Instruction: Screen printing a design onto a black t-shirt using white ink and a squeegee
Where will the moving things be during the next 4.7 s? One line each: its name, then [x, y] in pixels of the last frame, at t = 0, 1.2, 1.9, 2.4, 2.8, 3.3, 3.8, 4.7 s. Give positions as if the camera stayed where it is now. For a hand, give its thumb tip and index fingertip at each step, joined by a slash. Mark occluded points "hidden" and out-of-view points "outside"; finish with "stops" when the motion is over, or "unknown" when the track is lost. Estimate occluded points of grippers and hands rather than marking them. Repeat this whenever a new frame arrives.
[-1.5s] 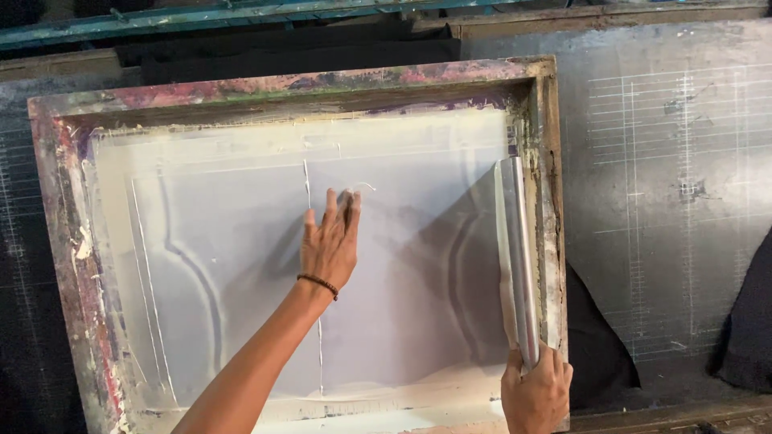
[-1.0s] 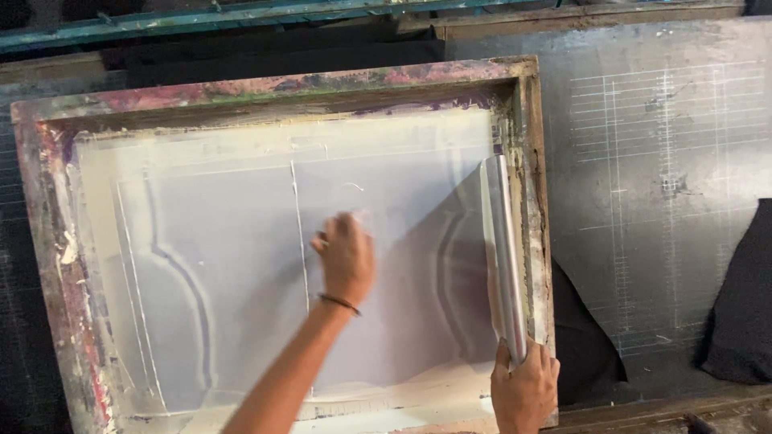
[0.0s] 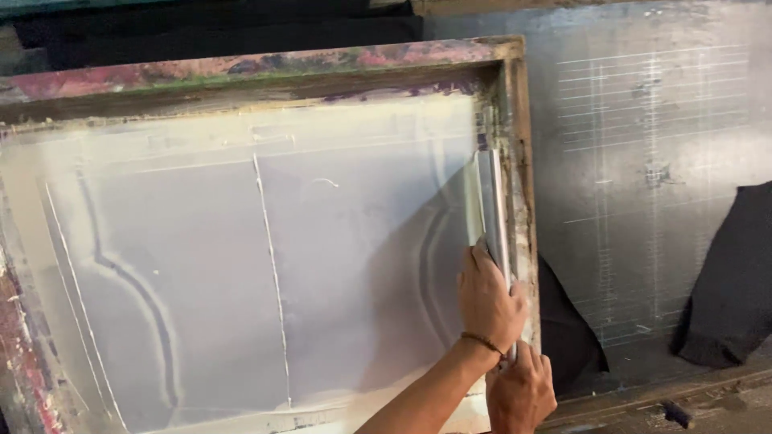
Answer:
aluminum squeegee: [498, 259] [348, 276] [241, 304] [193, 313] [223, 311] [443, 272] [499, 258] [414, 265]
left hand: [510, 279]/[487, 241] [345, 296]/[329, 270] [226, 325]/[218, 308] [185, 336]/[169, 313] [225, 331]/[207, 316] [453, 291]/[432, 257] [516, 271]/[496, 243] [419, 284]/[403, 252]
right hand: [502, 358]/[510, 350] [363, 373]/[376, 362] [249, 394]/[263, 385] [202, 413]/[218, 399] [250, 418]/[261, 395] [451, 364]/[469, 349] [502, 345]/[520, 329] [415, 362]/[427, 358]

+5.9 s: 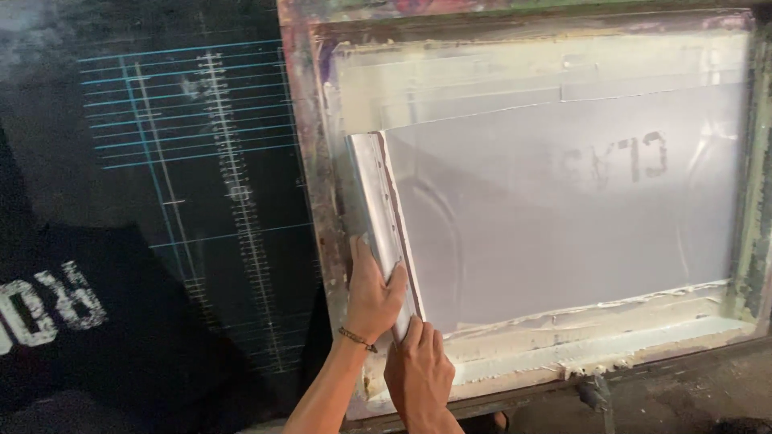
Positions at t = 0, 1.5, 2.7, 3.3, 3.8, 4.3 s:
aluminum squeegee: [390, 241] [659, 197] [656, 193] [595, 198] [527, 208] [454, 226]
left hand: [400, 260]/[370, 235] [704, 210]/[671, 175] [687, 194]/[655, 173] [621, 207]/[598, 190] [550, 218]/[536, 209] [466, 235]/[452, 233]
right hand: [399, 334]/[411, 331] [650, 289]/[659, 287] [641, 282]/[658, 278] [590, 292]/[603, 290] [528, 308]/[543, 295] [460, 328]/[472, 311]

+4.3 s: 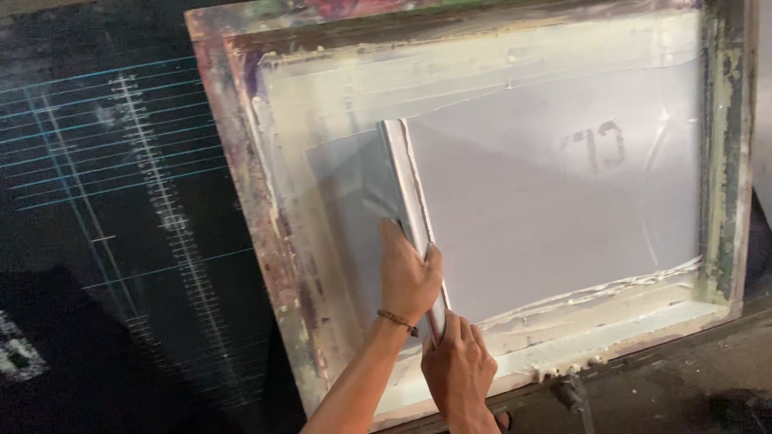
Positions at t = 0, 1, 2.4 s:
aluminum squeegee: [416, 234] [331, 251] [554, 326]
left hand: [426, 244]/[412, 243] [340, 268]/[319, 257] [485, 365]/[486, 341]
right hand: [433, 338]/[444, 319] [360, 366]/[364, 354] [633, 322]/[608, 302]

